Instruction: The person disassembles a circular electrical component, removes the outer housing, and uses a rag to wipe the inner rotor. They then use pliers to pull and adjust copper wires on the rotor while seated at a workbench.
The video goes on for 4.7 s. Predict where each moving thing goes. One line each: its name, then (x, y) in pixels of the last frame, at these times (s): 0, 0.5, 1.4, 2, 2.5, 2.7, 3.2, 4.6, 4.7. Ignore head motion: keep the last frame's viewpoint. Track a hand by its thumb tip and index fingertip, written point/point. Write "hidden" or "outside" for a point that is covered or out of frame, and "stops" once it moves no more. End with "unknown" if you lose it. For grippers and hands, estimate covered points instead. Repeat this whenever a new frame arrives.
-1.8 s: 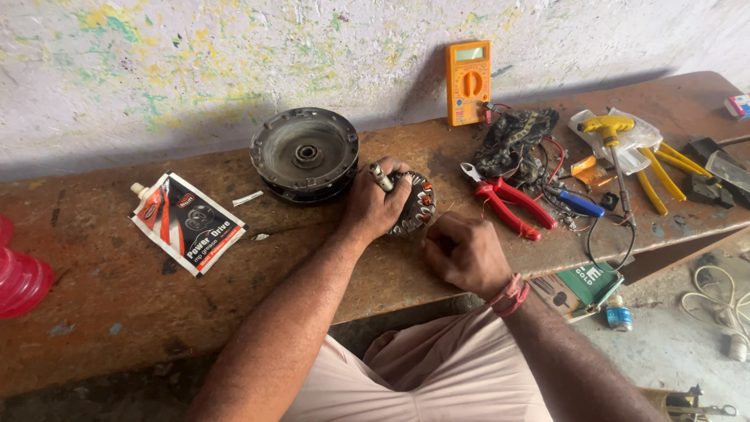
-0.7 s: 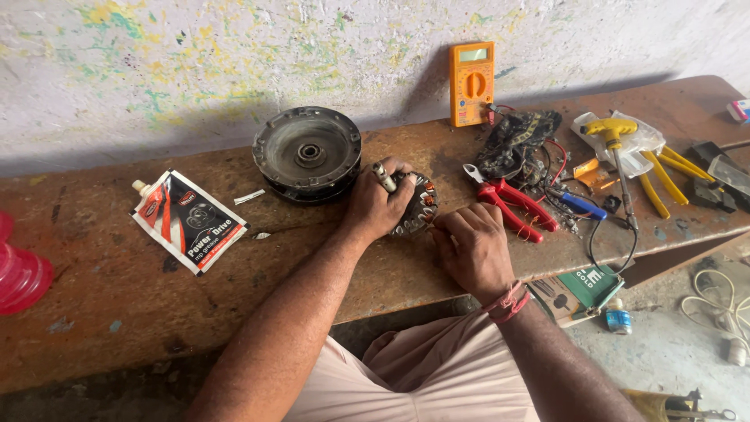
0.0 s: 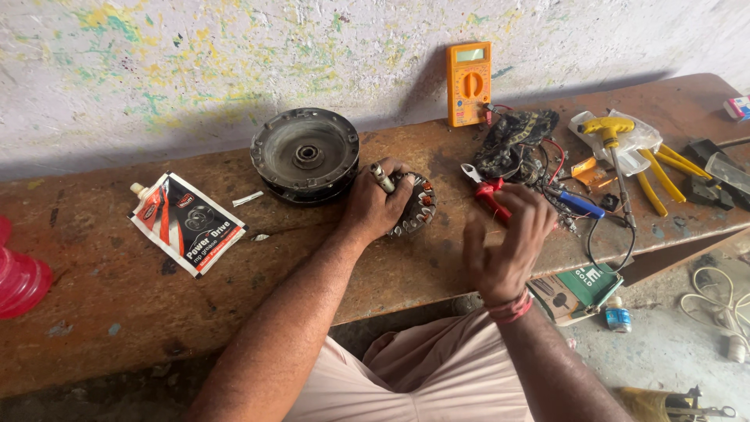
thin copper wire strand: (483, 204) (445, 230) (442, 229) (464, 216) (456, 221) (471, 217) (445, 225) stops
right hand: (478, 210)/(490, 199) (437, 237)/(442, 239) (437, 236)/(440, 233) (457, 219)/(462, 210) (453, 224)/(457, 227) (468, 211)/(475, 214) (439, 226)/(438, 219) (445, 230)/(447, 221) (448, 229)/(445, 219)

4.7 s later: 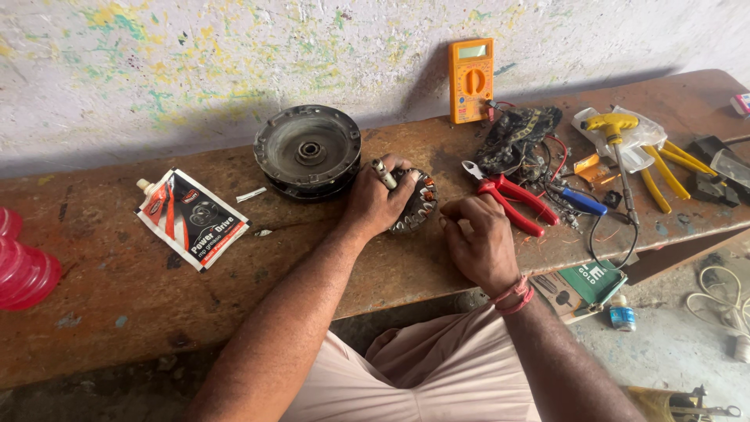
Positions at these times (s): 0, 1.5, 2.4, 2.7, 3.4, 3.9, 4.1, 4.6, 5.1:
thin copper wire strand: (449, 216) (461, 212) (443, 222) (439, 226) (461, 215) (447, 229) (471, 210) (449, 216) (479, 203)
right hand: (450, 222)/(447, 213) (461, 216)/(461, 212) (442, 226)/(440, 219) (442, 229)/(443, 229) (451, 219)/(459, 208) (450, 227)/(449, 226) (468, 211)/(473, 211) (446, 222)/(447, 207) (475, 206)/(478, 207)

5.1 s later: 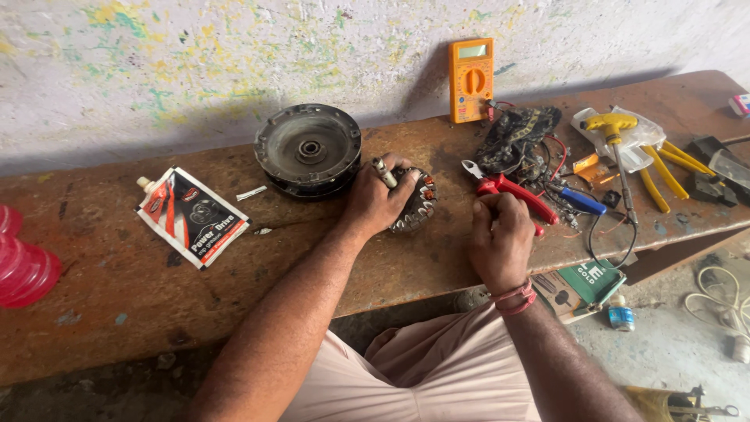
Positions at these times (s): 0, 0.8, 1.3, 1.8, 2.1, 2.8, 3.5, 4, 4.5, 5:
thin copper wire strand: (480, 202) (441, 226) (486, 204) (451, 215) (446, 222) (491, 196) (467, 216) (468, 207) stops
right hand: (477, 204)/(480, 205) (444, 230)/(441, 227) (487, 204)/(493, 199) (448, 222)/(446, 216) (446, 226)/(448, 223) (480, 204)/(492, 192) (470, 212)/(468, 216) (456, 212)/(464, 197) (467, 213)/(463, 216) (454, 214)/(460, 196)

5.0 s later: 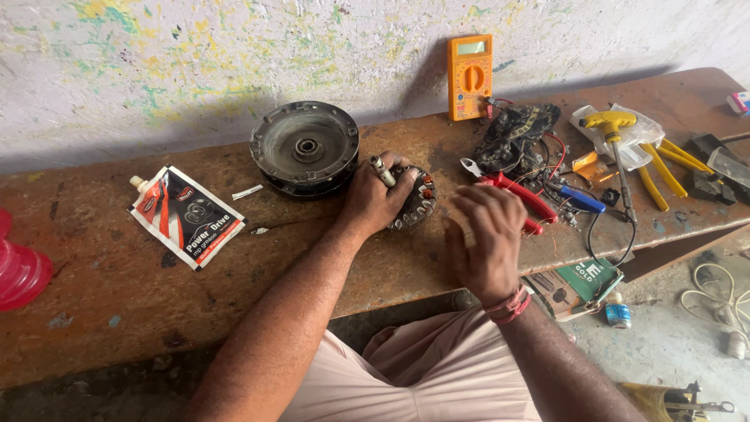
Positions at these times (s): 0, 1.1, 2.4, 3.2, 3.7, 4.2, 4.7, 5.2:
thin copper wire strand: (459, 209) (482, 201) (470, 212) (441, 215) (433, 228) (445, 223) (427, 223) (507, 197)
right hand: (450, 217)/(456, 198) (481, 196)/(487, 203) (466, 209)/(477, 215) (437, 220)/(440, 213) (438, 233)/(434, 227) (448, 225)/(455, 226) (428, 224)/(430, 225) (509, 194)/(519, 195)

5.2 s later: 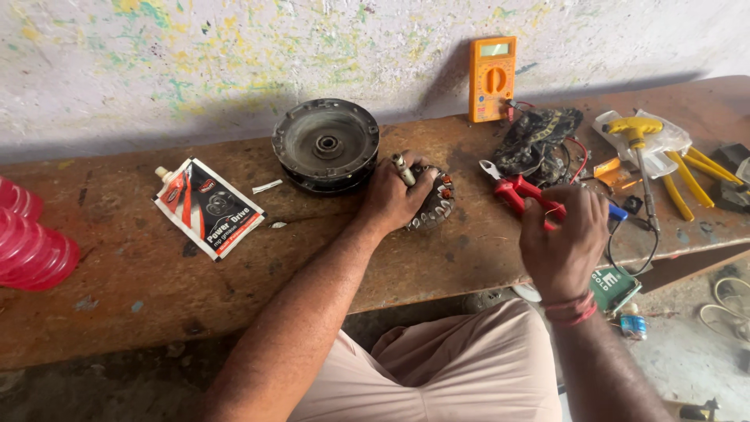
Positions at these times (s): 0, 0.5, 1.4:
thin copper wire strand: (530, 202) (452, 225) (449, 221)
left hand: (434, 172)/(426, 168) (434, 174)/(424, 167) outside
right hand: (532, 199)/(543, 199) (456, 229)/(457, 224) (450, 225)/(457, 224)

